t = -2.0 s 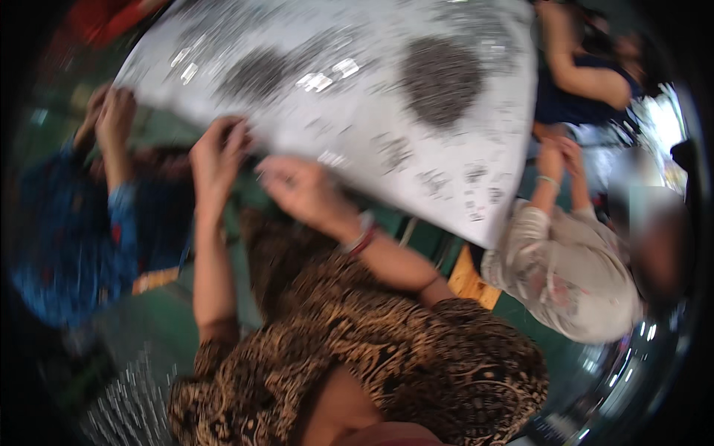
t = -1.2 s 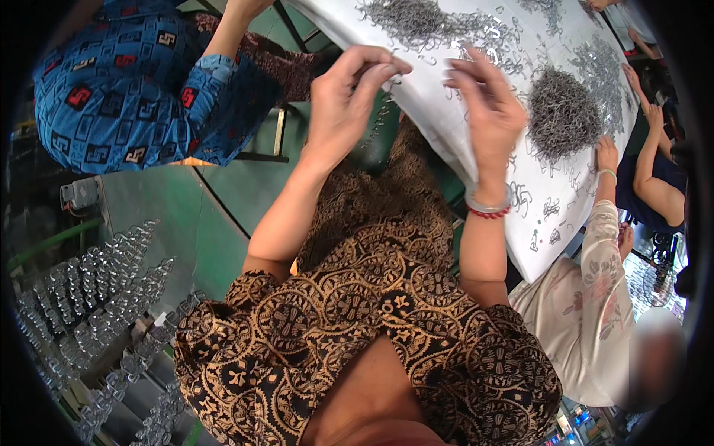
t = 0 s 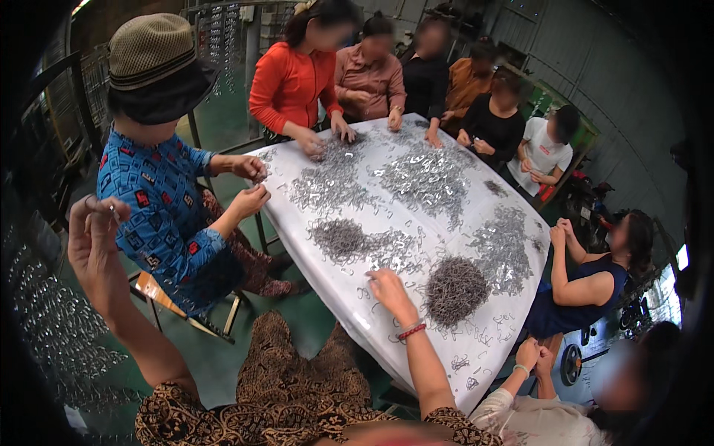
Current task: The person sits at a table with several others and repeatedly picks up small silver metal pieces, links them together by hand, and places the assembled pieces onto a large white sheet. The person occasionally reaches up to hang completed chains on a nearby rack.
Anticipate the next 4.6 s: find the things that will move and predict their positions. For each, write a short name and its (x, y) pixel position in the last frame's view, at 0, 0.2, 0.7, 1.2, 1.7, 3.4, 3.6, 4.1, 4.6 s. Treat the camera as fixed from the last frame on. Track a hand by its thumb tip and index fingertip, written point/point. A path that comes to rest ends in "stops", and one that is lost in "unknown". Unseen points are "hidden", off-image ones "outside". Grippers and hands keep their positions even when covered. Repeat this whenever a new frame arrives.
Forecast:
long chain of silver metal hooks: (121, 229) (115, 231) (114, 232) (111, 230) (109, 220) hidden (157, 302) outside outside
left hand: (97, 210)/(101, 201) (94, 220)/(99, 212) (94, 222)/(98, 212) (90, 216)/(97, 205) (89, 204)/(95, 192) (83, 197)/(84, 184) (73, 199)/(77, 186) unknown
right hand: (373, 283)/(368, 274) (341, 294)/(334, 288) (315, 296)/(311, 291) (313, 293)/(312, 289) (316, 287)/(314, 284) (308, 283)/(308, 286) (270, 282)/(273, 284) (302, 272)/(299, 268) (302, 270)/(298, 267)

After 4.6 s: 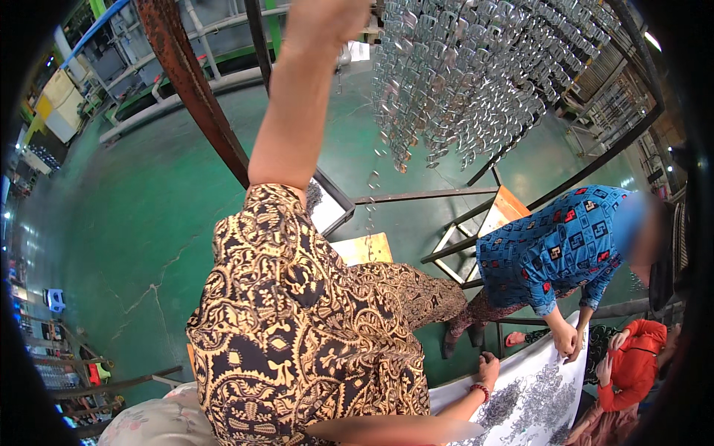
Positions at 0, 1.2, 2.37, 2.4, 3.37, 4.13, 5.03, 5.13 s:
left hand: outside outside (448, 327)/(458, 334) (452, 334)/(461, 339) (560, 329)/(562, 330) (453, 340)/(457, 339) (402, 318)/(402, 314) (405, 315)/(405, 311)
right hand: (480, 358)/(483, 354) (478, 359)/(482, 357) (458, 351)/(468, 344) (448, 348)/(464, 341) outside outside (434, 444)/outside (432, 445)/outside

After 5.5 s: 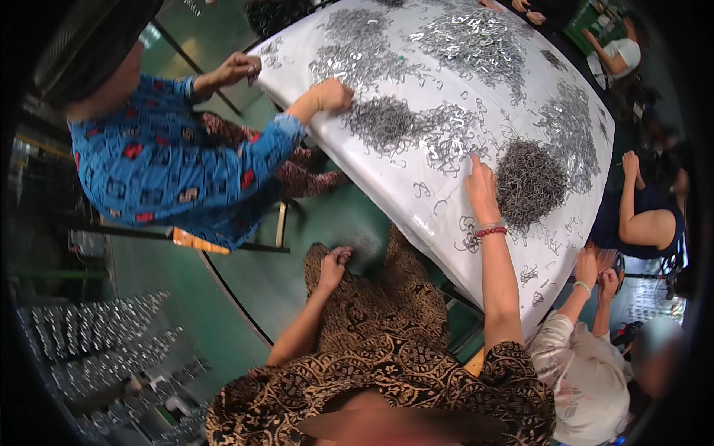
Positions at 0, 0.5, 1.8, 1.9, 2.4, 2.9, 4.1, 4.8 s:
short chain of silver metal hooks: hidden (412, 245) (423, 215) (421, 215) (374, 232) (347, 232) (351, 242) (368, 246)
left hand: (344, 255)/(349, 248) (393, 158)/(389, 153) (420, 202)/(418, 201) (414, 202)/(414, 203) (367, 233)/(366, 231) (345, 235)/(344, 232) (345, 241)/(347, 238) (365, 249)/(364, 248)
right hand: (476, 173)/(475, 156) (414, 238)/(407, 238) (425, 217)/(428, 217) (420, 221)/(425, 215) (413, 140)/(420, 138) (448, 101)/(446, 101) (511, 232)/(510, 228) (475, 154)/(480, 148)

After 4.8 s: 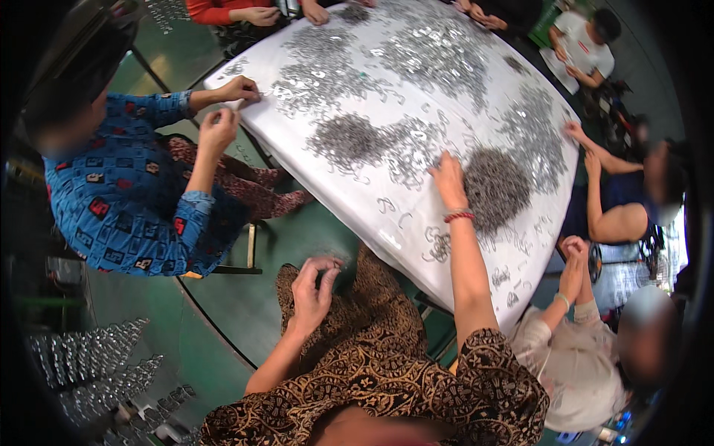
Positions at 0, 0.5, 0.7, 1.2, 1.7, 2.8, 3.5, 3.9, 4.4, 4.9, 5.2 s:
short chain of silver metal hooks: (334, 265) (323, 262) (317, 269) (314, 260) (326, 262) (314, 266) (324, 256) (336, 253) (351, 242) (350, 231) (356, 231)
flat silver metal hook: hidden hidden hidden hidden hidden hidden (403, 182) (338, 225) (353, 234) (351, 227) (355, 229)
left hand: (331, 269)/(330, 268) (316, 266)/(316, 264) (311, 270)/(311, 268) (309, 261)/(310, 260) (322, 261)/(321, 259) (307, 273)/(308, 269) (322, 258)/(323, 254) (328, 261)/(330, 256) (344, 249)/(343, 244) (341, 239)/(340, 233) (330, 222)/(327, 203)
right hand: (439, 165)/(443, 160) (444, 164)/(444, 165) (449, 159)/(447, 156) (435, 161)/(431, 154) (446, 144)/(443, 140) (422, 158)/(425, 148) (406, 173)/(401, 179) (352, 232)/(349, 229) (358, 244)/(357, 239) (354, 233)/(354, 229) (358, 235)/(358, 231)

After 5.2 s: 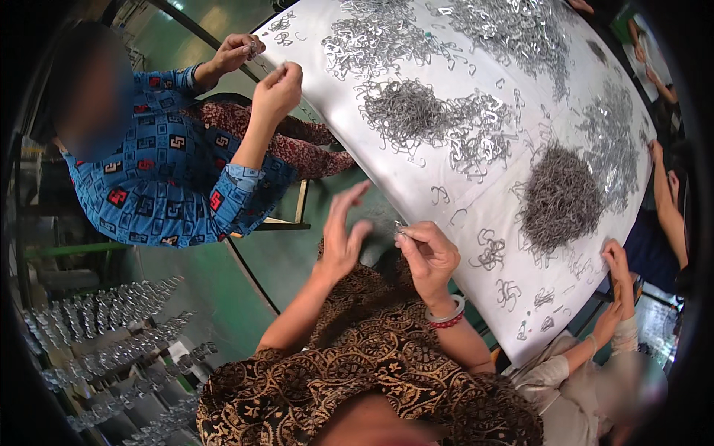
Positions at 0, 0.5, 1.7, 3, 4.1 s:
short chain of silver metal hooks: (398, 230) (384, 282) (368, 301) (387, 307) (411, 283)
flat silver metal hook: (398, 227) (382, 281) (366, 301) (386, 307) (418, 276)
left hand: (373, 210)/(371, 190) (388, 146)/(388, 142) (374, 119)/(370, 116) (413, 150)/(414, 145) (396, 284)/(393, 281)
right hand: (400, 235)/(401, 231) (389, 286)/(391, 282) (377, 308)/(379, 306) (391, 313)/(391, 311) (415, 283)/(413, 281)

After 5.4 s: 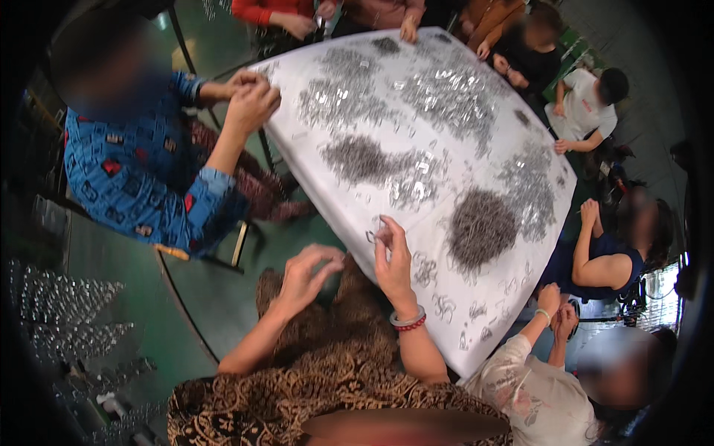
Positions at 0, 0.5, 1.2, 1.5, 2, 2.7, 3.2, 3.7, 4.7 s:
short chain of silver metal hooks: (373, 236) (349, 262) (352, 265) (355, 276) (348, 280) (358, 260) (363, 284) (365, 280) (347, 279)
left hand: (339, 265)/(339, 258) (339, 258)/(337, 245) (332, 182)/(329, 179) (353, 205)/(351, 202) (349, 189)/(336, 189) (331, 150)/(330, 148) (417, 262)/(415, 259) (386, 222)/(386, 219) (374, 209)/(370, 208)
right hand: (380, 241)/(386, 218) (356, 261)/(364, 238) (357, 270)/(365, 249) (359, 281)/(364, 263) (352, 284)/(356, 266) (360, 266)/(367, 249) (365, 290)/(373, 277) (367, 288)/(374, 277) (357, 284)/(361, 271)

